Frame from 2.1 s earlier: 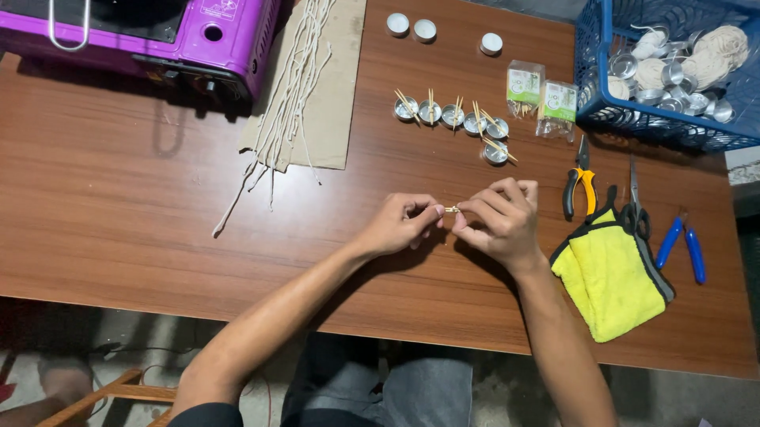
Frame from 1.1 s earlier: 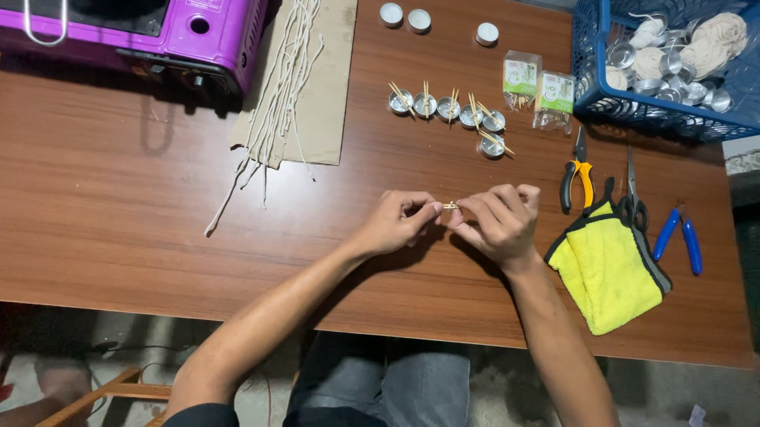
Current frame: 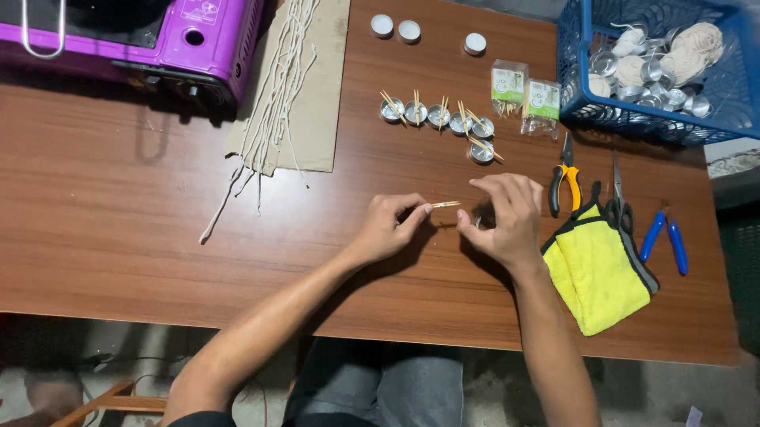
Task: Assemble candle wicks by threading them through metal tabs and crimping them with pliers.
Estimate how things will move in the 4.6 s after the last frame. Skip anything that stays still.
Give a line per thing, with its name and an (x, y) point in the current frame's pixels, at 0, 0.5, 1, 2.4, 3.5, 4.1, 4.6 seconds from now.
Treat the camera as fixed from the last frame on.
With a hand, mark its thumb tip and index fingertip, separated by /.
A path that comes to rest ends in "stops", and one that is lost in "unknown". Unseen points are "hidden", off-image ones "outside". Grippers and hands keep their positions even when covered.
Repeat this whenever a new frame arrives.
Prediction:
pair of toothpicks with wick: (442, 205) (423, 184) (426, 189) (436, 209) (433, 195) (414, 170) (416, 172)
yellow and black needle-nose pliers: (565, 171) (565, 171) (565, 171) (565, 171) (564, 172) (490, 188) (451, 213)
coil of thin wire: (482, 217) (501, 215) (604, 157) stops
left hand: (428, 208)/(430, 218) (410, 190)/(415, 200) (416, 189)/(417, 207) (426, 208)/(431, 218) (419, 194)/(426, 205) (398, 177)/(408, 188) (401, 180)/(412, 191)
right hand: (460, 211)/(471, 183) (484, 225)/(501, 188) (582, 170)/(604, 138) (443, 210)/(439, 206) (554, 175)/(562, 192) (499, 184)/(491, 212) (460, 216)/(439, 233)

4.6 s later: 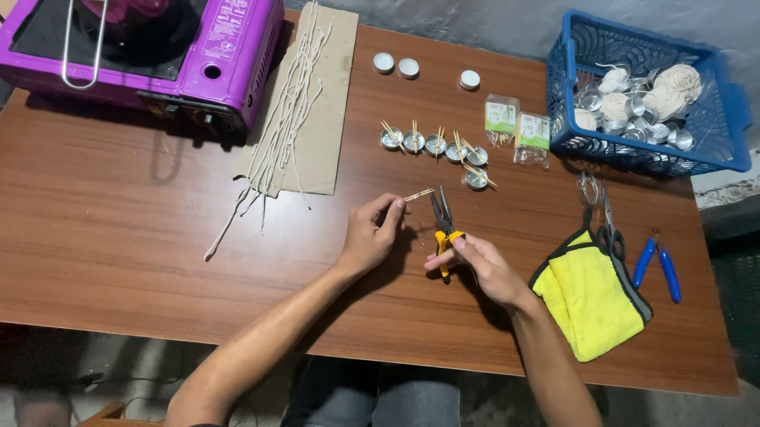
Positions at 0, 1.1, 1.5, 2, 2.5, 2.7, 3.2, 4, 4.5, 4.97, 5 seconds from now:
pair of toothpicks with wick: (416, 196) (425, 207) (425, 208) (425, 208) (428, 213) (428, 213) (428, 215) (424, 207) (413, 215) (411, 222) (412, 223)
yellow and black needle-nose pliers: (448, 235) (447, 245) (448, 246) (448, 246) (445, 249) (445, 249) (445, 252) (454, 239) (484, 217) (464, 233) (464, 233)
left hand: (401, 202)/(411, 214) (409, 212)/(422, 224) (410, 213)/(420, 228) (414, 211)/(420, 237) (419, 215)/(419, 237) (419, 216)/(418, 238) (418, 217)/(417, 239) (411, 209)/(413, 234) (401, 212)/(397, 233) stops
right hand: (457, 239)/(437, 254) (443, 265)/(436, 266) (447, 265)/(439, 266) (446, 265)/(439, 268) (451, 271)/(430, 264) (452, 273)/(430, 263) (450, 275)/(434, 272) (456, 255)/(457, 258) (475, 236)/(491, 241) (460, 245)/(477, 247) (460, 246)/(477, 248)

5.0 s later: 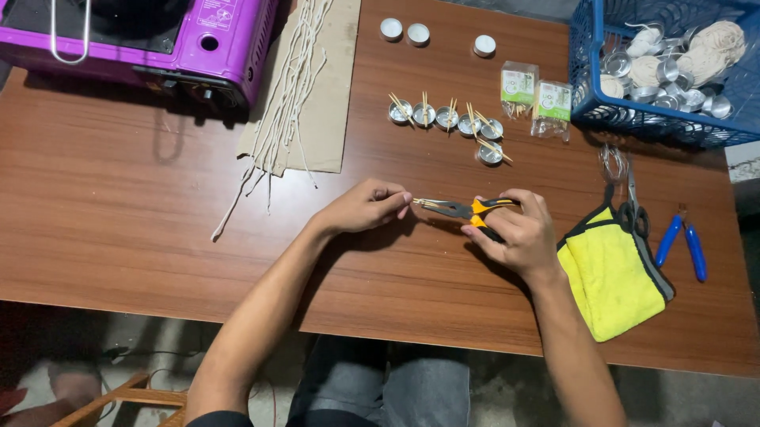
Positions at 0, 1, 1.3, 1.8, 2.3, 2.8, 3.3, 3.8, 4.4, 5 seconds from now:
pair of toothpicks with wick: (420, 202) (422, 204) (421, 204) (421, 205) (423, 207) (424, 209) (425, 209) (428, 211) (450, 223) (453, 225)
left hand: (409, 196)/(403, 217) (410, 200)/(405, 222) (410, 201)/(407, 221) (411, 200)/(405, 222) (412, 203)/(406, 226) (414, 206)/(411, 227) (415, 206)/(412, 226) (419, 208)/(414, 227) (444, 221)/(435, 239) (444, 222)/(440, 243)
right hand: (470, 225)/(488, 228) (471, 226)/(493, 232) (473, 224)/(495, 233) (475, 227)/(507, 227) (465, 224)/(484, 202) (469, 226)/(487, 207) (470, 228)/(488, 207) (479, 224)/(502, 203) (464, 220)/(463, 212) (456, 231)/(460, 216)

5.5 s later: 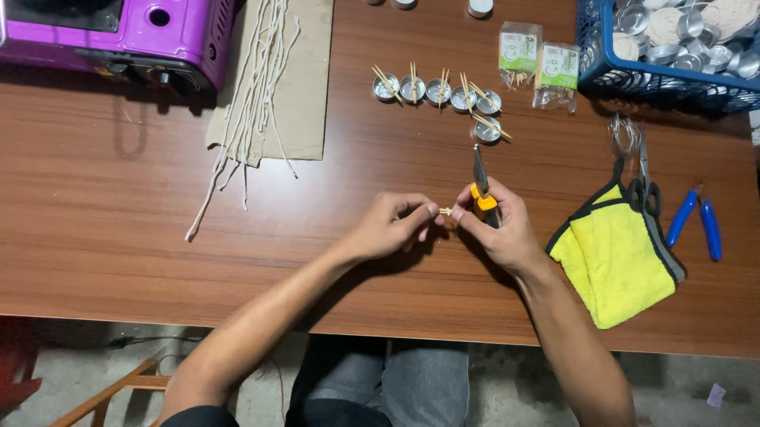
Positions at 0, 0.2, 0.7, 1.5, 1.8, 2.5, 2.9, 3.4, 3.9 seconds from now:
pair of toothpicks with wick: (448, 211) (447, 212) (446, 206) (422, 170) (443, 197) (451, 210) (448, 205) (423, 168) (419, 165)
yellow and black needle-nose pliers: (483, 197) (483, 198) (482, 193) (487, 187) (515, 196) (493, 199) (495, 201) (476, 197) (473, 206)
left hand: (435, 207)/(439, 226) (434, 206)/(440, 226) (434, 203)/(435, 225) (403, 174)/(414, 201) (428, 195)/(429, 218) (434, 214)/(432, 224) (436, 201)/(437, 223) (407, 176)/(417, 193) (402, 171)/(415, 188)
right hand: (454, 212)/(459, 198) (454, 213)/(459, 199) (453, 207)/(457, 194) (478, 228)/(452, 190) (479, 191)/(472, 189) (462, 207)/(460, 207) (454, 202)/(451, 205) (461, 211)/(454, 186) (469, 222)/(452, 196)

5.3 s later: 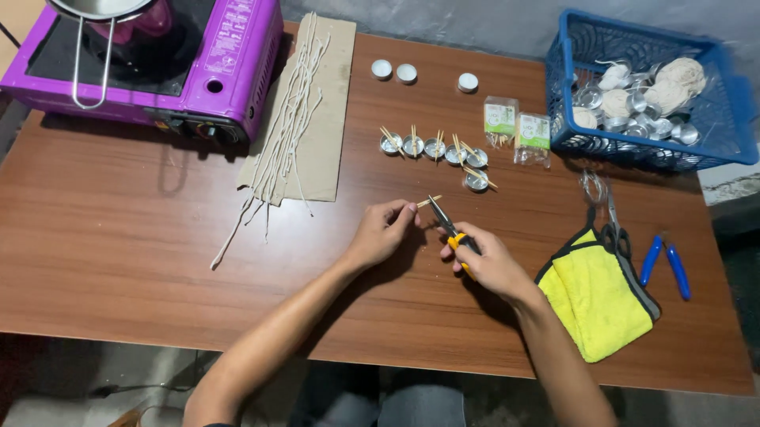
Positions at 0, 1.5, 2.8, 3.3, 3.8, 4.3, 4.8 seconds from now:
yellow and black needle-nose pliers: (456, 238) (438, 242) stops
right hand: (457, 254)/(439, 235) (442, 254)/(422, 233) (434, 260)/(426, 242) stops

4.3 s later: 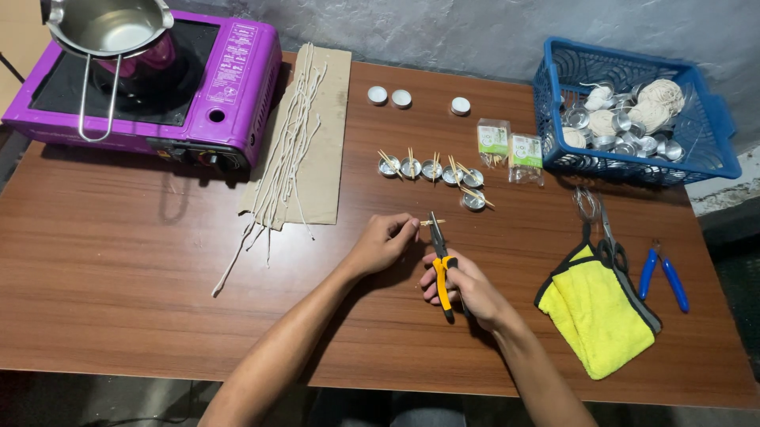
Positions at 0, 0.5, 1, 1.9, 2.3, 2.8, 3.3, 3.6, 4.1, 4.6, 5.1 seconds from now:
yellow and black needle-nose pliers: (444, 261) (445, 263) (449, 259) (447, 263) (451, 258) (450, 258) (447, 262) (452, 260) (450, 258) (562, 222) (555, 221)
left hand: (417, 220)/(414, 242) (419, 222)/(416, 243) (418, 221)/(414, 240) (420, 222)/(413, 241) (417, 217)/(417, 236) (418, 224)/(420, 231) (418, 227)/(422, 236) (422, 229)/(423, 243) (411, 217)/(412, 237) (423, 233)/(426, 228) (416, 237)/(425, 222)
right hand: (445, 283)/(425, 262) (442, 283)/(426, 268) (452, 282)/(430, 253) (444, 283)/(427, 265) (455, 280)/(431, 250) (453, 280)/(430, 254) (447, 282)/(426, 261) (450, 279)/(434, 263) (455, 281)/(432, 246) (548, 231)/(571, 207) (543, 227)/(560, 210)

